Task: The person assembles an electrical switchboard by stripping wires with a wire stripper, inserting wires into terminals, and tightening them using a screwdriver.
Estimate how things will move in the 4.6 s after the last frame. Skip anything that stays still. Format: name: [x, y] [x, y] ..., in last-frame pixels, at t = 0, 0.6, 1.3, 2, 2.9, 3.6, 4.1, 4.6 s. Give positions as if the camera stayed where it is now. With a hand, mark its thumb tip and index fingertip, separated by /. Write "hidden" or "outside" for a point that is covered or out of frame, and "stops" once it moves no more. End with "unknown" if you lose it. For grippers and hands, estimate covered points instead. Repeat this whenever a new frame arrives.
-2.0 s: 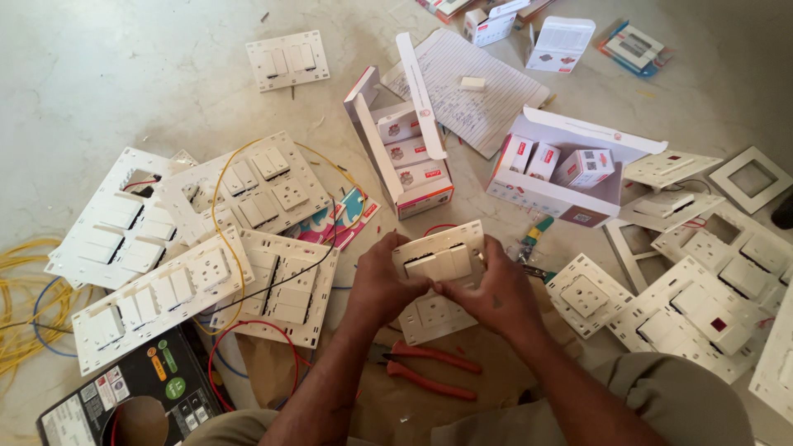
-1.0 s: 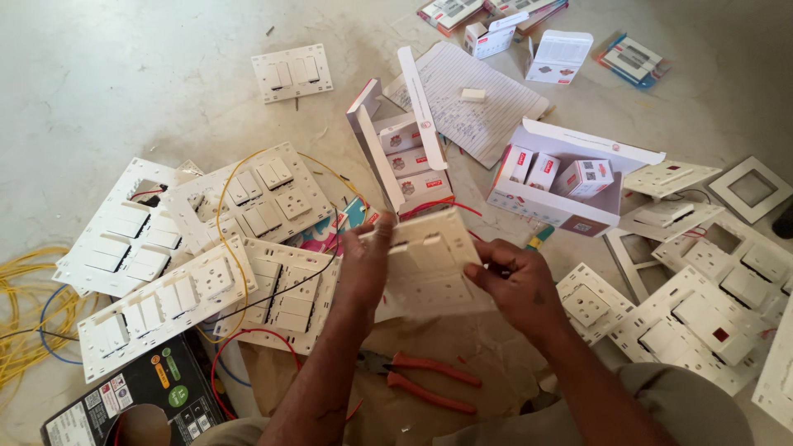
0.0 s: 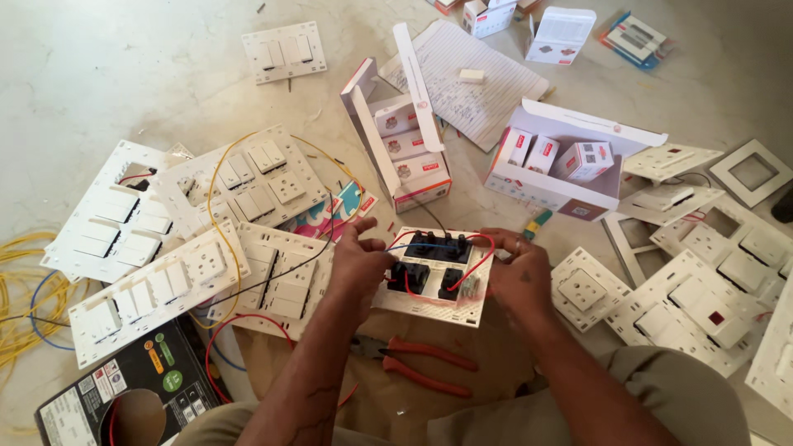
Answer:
white switchboard with socket and red jumper wires: [432, 275] [417, 271] [414, 264] stops
red-handled pliers: [406, 359] [406, 359] [406, 359] [406, 359] [434, 329] [460, 303] [451, 303] [451, 301]
left hand: [393, 261]/[376, 221] [386, 273]/[382, 249] [431, 303]/[438, 304] [404, 245]/[407, 243] [401, 241]/[403, 237] [409, 242]/[412, 242] [412, 242]/[416, 243] [418, 245]/[423, 245]
right hand: [476, 250]/[475, 236] [455, 267]/[461, 247] [479, 269]/[473, 241] [458, 294]/[463, 271] [455, 352]/[462, 346] [455, 323]/[451, 326] [445, 311]/[438, 318] [442, 314]/[439, 321]

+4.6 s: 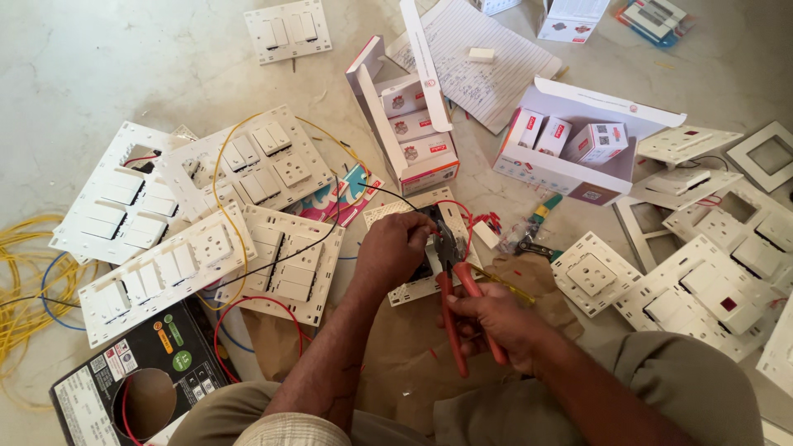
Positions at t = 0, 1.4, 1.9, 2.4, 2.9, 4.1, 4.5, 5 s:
red-handled pliers: [460, 285] [466, 268] [467, 261] [468, 261] [478, 252] [482, 250] [491, 247] [469, 253]
long red wire: [260, 297] [260, 297] [260, 297] [260, 297] [260, 297] [258, 293] [267, 294] [280, 322]
left hand: [425, 228]/[430, 228] [424, 220]/[431, 222] [427, 226]/[432, 229] [430, 223]/[432, 229] [456, 241]/[430, 241] [364, 384]/[363, 351] [366, 369]/[367, 353] [410, 215]/[406, 213]
right hand: [450, 299]/[446, 305] [456, 285]/[455, 295] [466, 280]/[479, 279] [463, 280]/[472, 280] [476, 269]/[479, 275] [469, 252]/[465, 268] [475, 246]/[467, 263] [462, 267]/[466, 287]

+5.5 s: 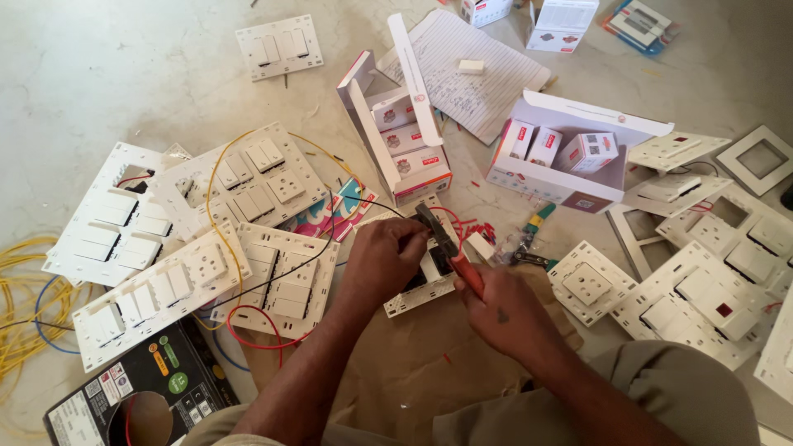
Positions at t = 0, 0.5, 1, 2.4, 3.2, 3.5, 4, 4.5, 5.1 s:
red-handled pliers: [461, 265] [459, 267] [468, 265] [455, 331] stops
long red wire: [275, 346] [274, 353] [279, 357] [258, 344] [262, 341] [276, 317] [283, 310] [285, 318] [286, 325]
left hand: [423, 236]/[423, 233] [424, 233]/[429, 236] [444, 249]/[405, 254] [434, 250]/[437, 260] [443, 262]/[443, 265] [440, 272]/[439, 266] [446, 268]/[449, 267] [430, 256]/[435, 250] [435, 249]/[442, 245]
right hand: [456, 282]/[466, 284] [454, 280]/[474, 283] [460, 276]/[459, 298] [458, 254]/[454, 241] [457, 261]/[454, 256] [459, 266]/[462, 266] [466, 274]/[466, 287] [446, 266]/[448, 247] [456, 257]/[465, 259]

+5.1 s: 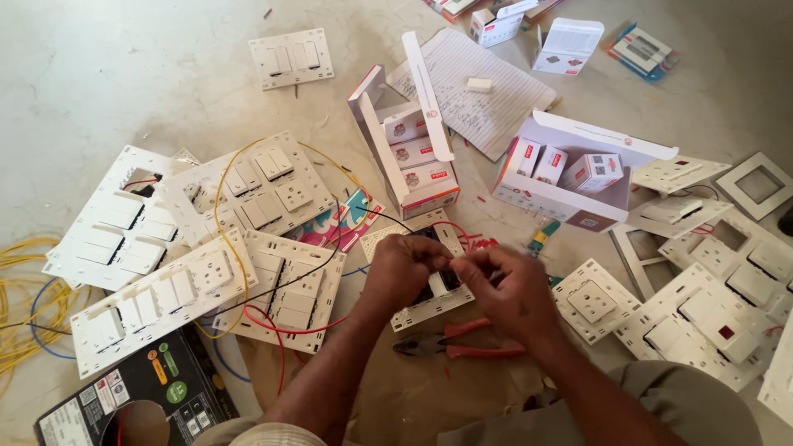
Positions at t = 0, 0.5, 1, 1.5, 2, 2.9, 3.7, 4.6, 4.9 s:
white switchboard with socket and red jumper wires: [418, 270] [418, 270] [418, 270] [418, 270] [418, 270] [421, 280] [417, 274] [406, 280] [404, 279]
yellow-handled screwdriver: hidden hidden hidden hidden hidden hidden [478, 281] [443, 279] [435, 278]
long red wire: [291, 332] [291, 341] [287, 344] [290, 344] [290, 349] [284, 339] [285, 348] [289, 343] [291, 342]
left hand: [440, 261]/[447, 257] [450, 270]/[455, 265] [438, 263]/[444, 260] [440, 264]/[447, 260] [445, 263]/[447, 259] [439, 279]/[424, 272] [427, 301]/[429, 278] [432, 301]/[431, 283] [432, 304]/[431, 284]
right hand: [461, 269]/[469, 272] [470, 267]/[464, 280] [459, 274]/[462, 263] [467, 276]/[469, 252] [466, 269]/[468, 270] [494, 289]/[501, 277] [495, 270]/[497, 267] [451, 273]/[454, 260] [443, 271]/[448, 256]

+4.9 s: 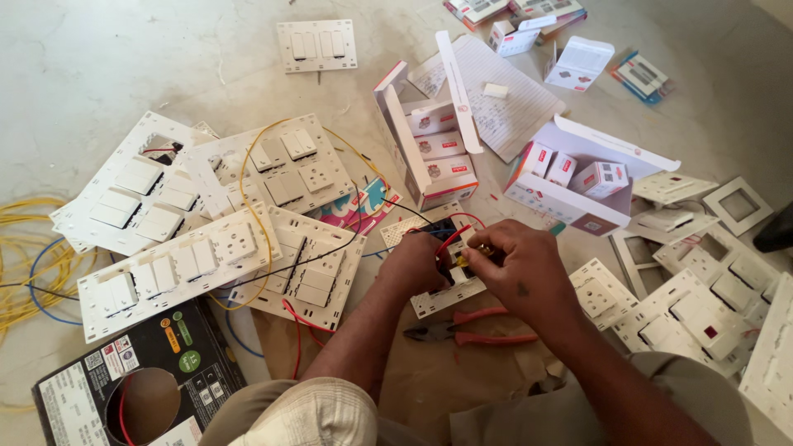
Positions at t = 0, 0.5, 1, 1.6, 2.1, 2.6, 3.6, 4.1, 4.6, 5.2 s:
left hand: [443, 290]/[442, 272] [438, 279]/[445, 267] [437, 267]/[444, 263] [429, 279]/[438, 265] stops
right hand: [471, 253]/[475, 241] [443, 267]/[441, 260] [451, 268]/[451, 268] [454, 265]/[452, 262] [452, 266]/[458, 260] [451, 266]/[452, 261] [452, 263]/[463, 258] [452, 267]/[458, 260] [447, 265]/[458, 261] [460, 268]/[461, 264]

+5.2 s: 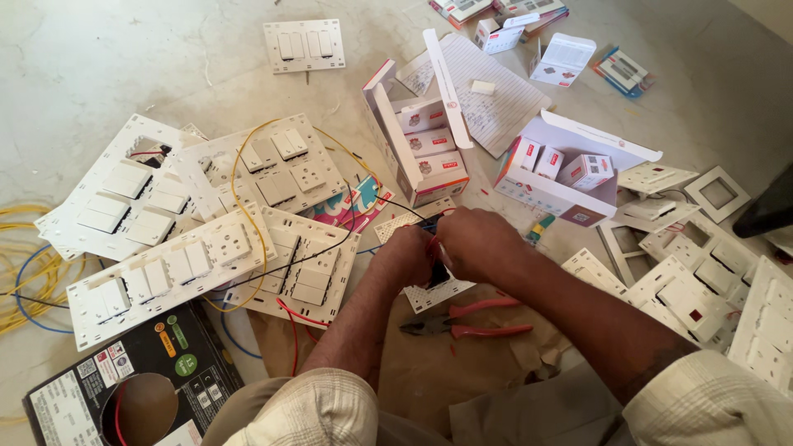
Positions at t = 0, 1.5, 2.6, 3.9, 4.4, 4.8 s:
red-handled pliers: [463, 323] [463, 323] [463, 323] [518, 244] [507, 276] [522, 258]
yellow-handled screwdriver: hidden [484, 235] hidden [511, 295] stops
left hand: [427, 271]/[431, 263] [434, 237]/[446, 234] [449, 230]/[442, 226] [430, 245]/[434, 242] [435, 251]/[436, 239] [420, 245]/[427, 236]
right hand: [451, 258]/[452, 254] [459, 242]/[458, 255] [495, 296]/[489, 292] [555, 265]/[527, 218] [509, 291]/[518, 292] [542, 283]/[532, 251]

